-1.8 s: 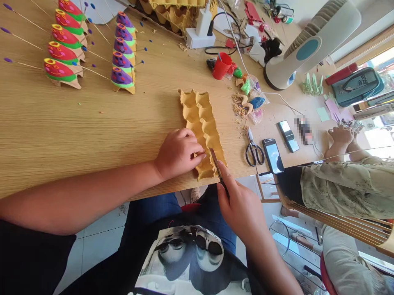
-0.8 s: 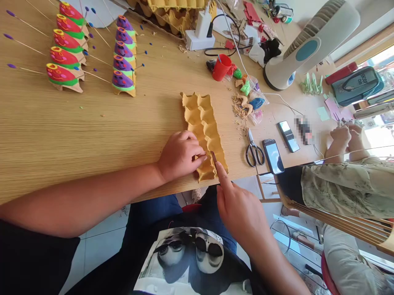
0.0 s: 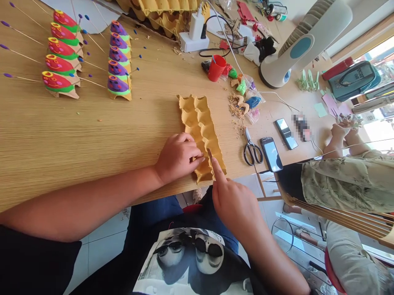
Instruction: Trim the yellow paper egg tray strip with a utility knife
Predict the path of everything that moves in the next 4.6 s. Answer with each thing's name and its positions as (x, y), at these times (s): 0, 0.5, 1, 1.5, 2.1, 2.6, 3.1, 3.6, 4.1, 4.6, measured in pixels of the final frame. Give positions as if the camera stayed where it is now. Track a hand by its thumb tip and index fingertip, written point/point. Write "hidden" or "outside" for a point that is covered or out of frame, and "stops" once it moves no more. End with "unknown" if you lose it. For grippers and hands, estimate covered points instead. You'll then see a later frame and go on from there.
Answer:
utility knife: (211, 157) (210, 156) (212, 163) (211, 165) (213, 168) (215, 169) (214, 165) stops
right hand: (218, 185)/(215, 160) (218, 186)/(215, 161) (218, 190)/(215, 163) (219, 199)/(216, 171) (223, 203)/(218, 174) (224, 198)/(220, 171) (221, 192)/(218, 166) stops

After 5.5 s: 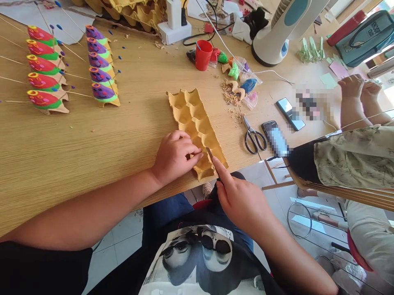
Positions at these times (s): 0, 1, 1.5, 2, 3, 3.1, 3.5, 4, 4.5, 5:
utility knife: (212, 157) (207, 149) (205, 146) (207, 148) (207, 150) (210, 154) (213, 154) (207, 149) (207, 148) (209, 151)
left hand: (200, 152)/(198, 155) (201, 152)/(196, 156) (197, 145)/(194, 148) stops
right hand: (220, 182)/(214, 157) (221, 181)/(212, 155) (221, 171)/(210, 149) (225, 174)/(210, 150) (220, 176)/(212, 152) (221, 177)/(213, 154) (222, 177)/(215, 152) (218, 173)/(211, 150) stops

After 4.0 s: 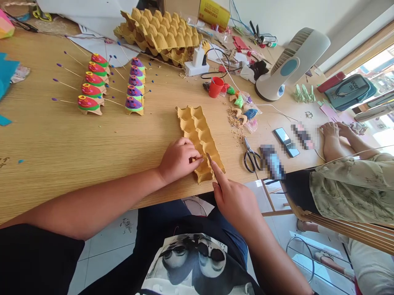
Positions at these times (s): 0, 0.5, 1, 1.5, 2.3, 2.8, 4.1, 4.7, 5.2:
utility knife: (210, 161) (210, 160) (211, 163) (210, 161) (207, 155) (208, 156) (212, 166) (210, 162) (217, 171)

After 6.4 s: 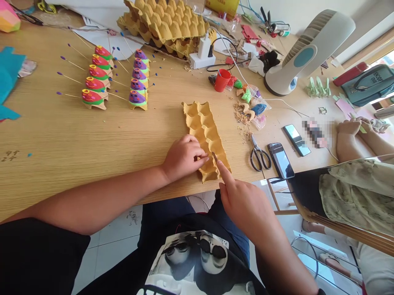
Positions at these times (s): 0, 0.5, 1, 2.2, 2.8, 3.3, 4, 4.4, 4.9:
utility knife: (216, 160) (213, 153) (213, 154) (215, 159) (219, 168) (216, 161) (213, 156) (216, 161) (217, 168)
right hand: (222, 182)/(218, 159) (221, 180)/(218, 158) (222, 184)/(218, 160) (224, 189)/(219, 163) (230, 198)/(224, 171) (225, 189)/(221, 163) (225, 187)/(220, 161) (226, 187)/(220, 162) (228, 198)/(223, 172)

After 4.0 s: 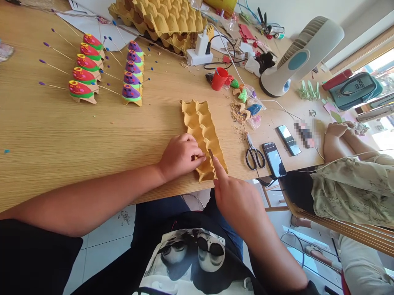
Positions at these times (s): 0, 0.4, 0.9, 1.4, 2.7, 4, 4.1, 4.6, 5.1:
utility knife: (211, 156) (214, 161) (214, 168) (216, 165) (213, 161) (211, 154) (213, 159) stops
right hand: (222, 186)/(218, 161) (223, 186)/(218, 161) (225, 197)/(220, 171) (222, 188)/(219, 163) (219, 187)/(216, 163) (220, 184)/(216, 160) (222, 188)/(217, 162) stops

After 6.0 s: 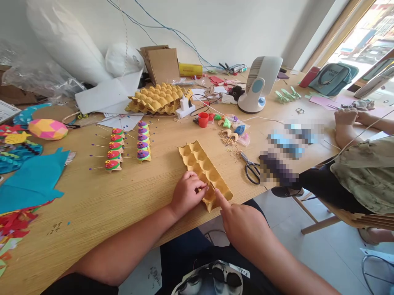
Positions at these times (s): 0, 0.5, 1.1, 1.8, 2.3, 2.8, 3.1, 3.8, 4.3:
right hand: (231, 214)/(218, 189) (224, 206)/(216, 185) (226, 207)/(218, 187) (227, 212)/(217, 189) (228, 211)/(218, 189) (232, 222)/(220, 195) (234, 223)/(222, 196) (227, 215)/(219, 190) (231, 216)/(218, 190)

